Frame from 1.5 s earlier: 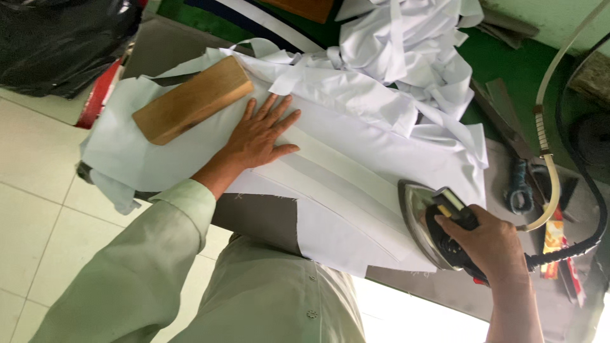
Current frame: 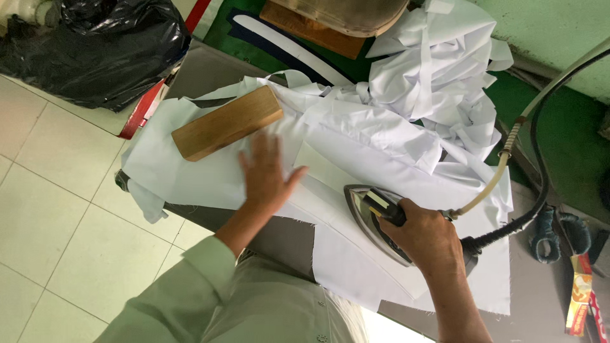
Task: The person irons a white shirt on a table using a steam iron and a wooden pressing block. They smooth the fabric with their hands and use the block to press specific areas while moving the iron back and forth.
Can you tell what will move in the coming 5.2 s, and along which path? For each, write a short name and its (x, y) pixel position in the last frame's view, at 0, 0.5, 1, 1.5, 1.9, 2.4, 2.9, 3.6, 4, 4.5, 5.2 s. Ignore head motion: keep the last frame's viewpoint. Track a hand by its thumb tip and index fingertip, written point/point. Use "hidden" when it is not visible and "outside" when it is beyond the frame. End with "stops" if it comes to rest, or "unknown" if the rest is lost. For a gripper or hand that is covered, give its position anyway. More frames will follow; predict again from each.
black and silver steam iron: (393, 223) (389, 218) (397, 221) (429, 239) (447, 246) (477, 267) (455, 267) (382, 215) (360, 206) (358, 207) (334, 187)
left hand: (306, 173)/(282, 139) (336, 193)/(326, 154) (333, 192)/(325, 154) (332, 190)/(324, 152) (331, 190)/(324, 153) (338, 195)/(331, 158) (336, 198)/(328, 160) (319, 187)/(320, 153) (307, 184)/(306, 148) (301, 186)/(290, 147) (285, 187)/(270, 148)
right hand: (380, 226)/(400, 221) (374, 216)/(394, 210) (381, 210)/(401, 209) (423, 221)/(441, 231) (447, 229)/(461, 238) (477, 248)/(493, 259) (441, 262)/(463, 258) (367, 207)/(383, 203) (346, 204)/(365, 197) (342, 207)/(365, 200) (312, 177)/(335, 171)

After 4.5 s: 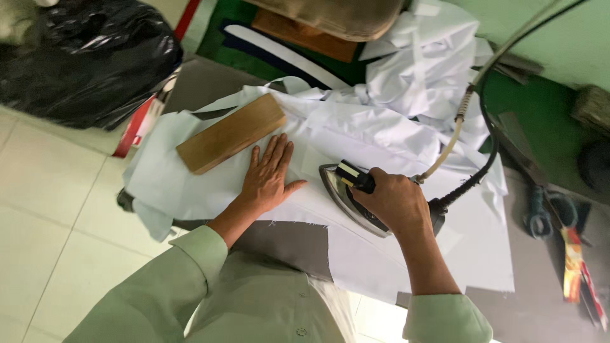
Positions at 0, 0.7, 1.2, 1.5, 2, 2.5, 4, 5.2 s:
black and silver steam iron: (367, 196) (343, 179) (329, 168) (322, 171) (308, 167) (310, 169) (383, 205) (466, 245)
left hand: (305, 183)/(291, 145) (290, 185)/(271, 148) (295, 195)/(285, 155) (288, 194)/(280, 154) (279, 174)/(282, 147) (287, 160)/(291, 133) (299, 168)/(299, 140) (302, 170)/(300, 141)
right hand: (352, 198)/(373, 189) (322, 171)/(341, 163) (314, 153)/(334, 151) (307, 147)/(333, 154) (301, 129)/(313, 155) (305, 130)/(322, 156) (395, 164)/(395, 190) (452, 245)/(467, 233)

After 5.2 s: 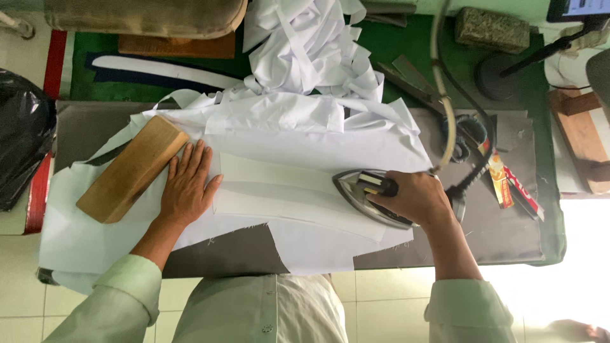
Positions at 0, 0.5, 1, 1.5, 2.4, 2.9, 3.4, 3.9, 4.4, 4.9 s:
black and silver steam iron: (386, 195) (354, 191) (341, 189) (315, 185) (252, 171) (233, 168) (219, 160) (217, 157) (223, 165) (260, 178)
wooden pressing block: (132, 169) (132, 169) (132, 169) (132, 169) (132, 169) (134, 159) (110, 145) stops
left hand: (220, 179)/(209, 151) (229, 186)/(213, 154) (231, 189)/(211, 155) (228, 195)/(204, 161) (221, 207)/(193, 173) (154, 169)/(134, 135) (183, 186)/(174, 160) (196, 197)/(175, 166) (195, 195)/(174, 166) (203, 179)/(182, 156)
right hand: (372, 200)/(386, 184) (345, 196)/(354, 186) (335, 195)/(342, 185) (307, 187)/(314, 180) (241, 173)/(244, 162) (218, 167)/(227, 154) (203, 156)/(214, 149) (205, 150)/(213, 146) (213, 161)/(223, 154) (242, 173)/(259, 163)

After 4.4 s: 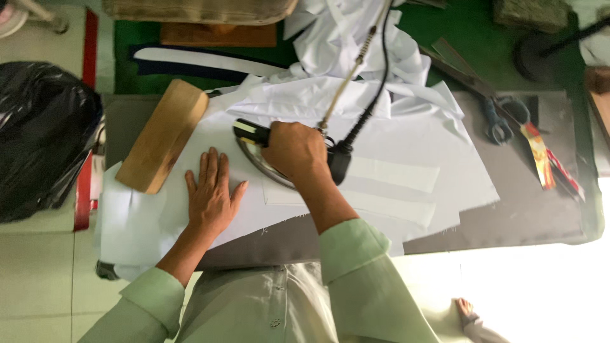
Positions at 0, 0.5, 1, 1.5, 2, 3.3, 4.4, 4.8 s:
black and silver steam iron: (282, 152) (318, 165) (350, 173) (301, 156) (280, 135) (295, 163) (301, 161) (344, 170)
left hand: (246, 185)/(224, 156) (252, 169)/(231, 147) (274, 164)/(257, 136) (245, 157)/(228, 133) (242, 165)/(222, 142) (249, 154)/(238, 133) (264, 155)/(250, 129) (274, 161)/(259, 135)
right hand: (274, 148)/(279, 142) (303, 160)/(314, 149) (333, 174)/(346, 165) (284, 153)/(298, 149) (261, 130)/(275, 123) (267, 124)/(293, 139) (274, 127)/(298, 139) (318, 144)/(339, 153)

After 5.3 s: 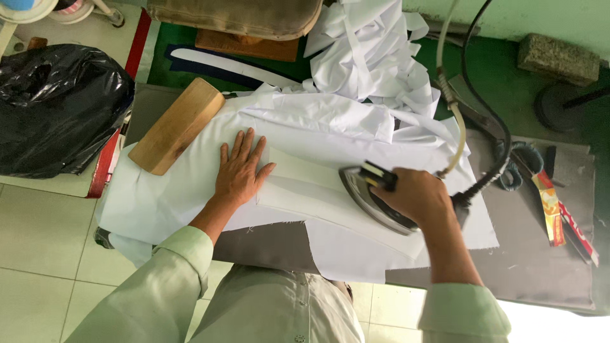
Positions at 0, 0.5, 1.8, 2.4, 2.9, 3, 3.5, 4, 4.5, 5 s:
black and silver steam iron: (391, 197) (392, 198) (280, 168) (280, 161) (291, 151) (286, 151) (261, 156) (289, 158) (306, 164) (299, 168)
left hand: (273, 165)/(264, 138) (273, 164)/(263, 138) (242, 202)/(229, 178) (250, 198)/(245, 174) (275, 197)/(262, 176) (270, 196)/(258, 174) (251, 199)/(229, 172) (257, 177)/(256, 161) (271, 173)/(269, 169) (256, 164)/(242, 143)
right hand: (377, 190)/(392, 187) (387, 197)/(392, 187) (265, 162)/(275, 166) (268, 153)/(280, 152) (278, 140)/(290, 142) (273, 142)/(287, 142) (252, 146)/(261, 150) (279, 145)/(291, 147) (294, 154)/(307, 155) (286, 154)/(298, 156)

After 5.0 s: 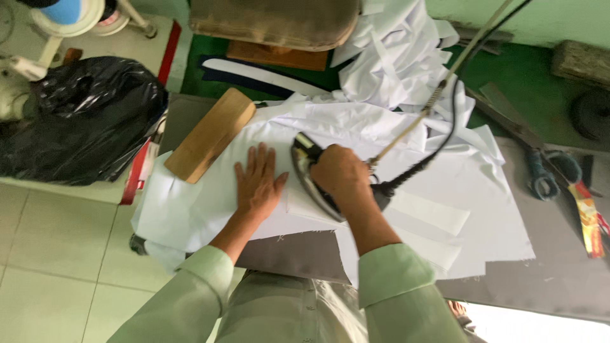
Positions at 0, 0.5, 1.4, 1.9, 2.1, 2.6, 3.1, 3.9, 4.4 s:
black and silver steam iron: (332, 177) (325, 169) (431, 205) (458, 210) (459, 207) (461, 208) (436, 218) (350, 186) (325, 171)
left hand: (285, 172)/(271, 151) (288, 172)/(273, 149) (367, 219)/(372, 205) (390, 203)/(390, 201) (394, 205)/(393, 204) (386, 204)/(385, 203) (373, 209)/(371, 206) (292, 185)/(275, 160) (296, 198)/(268, 167)
right hand: (320, 164)/(330, 165) (315, 161)/(318, 160) (432, 193)/(440, 194) (462, 197)/(467, 199) (464, 196)/(469, 198) (463, 195)/(469, 196) (434, 216)/(435, 211) (339, 183)/(342, 179) (315, 167)/(317, 164)

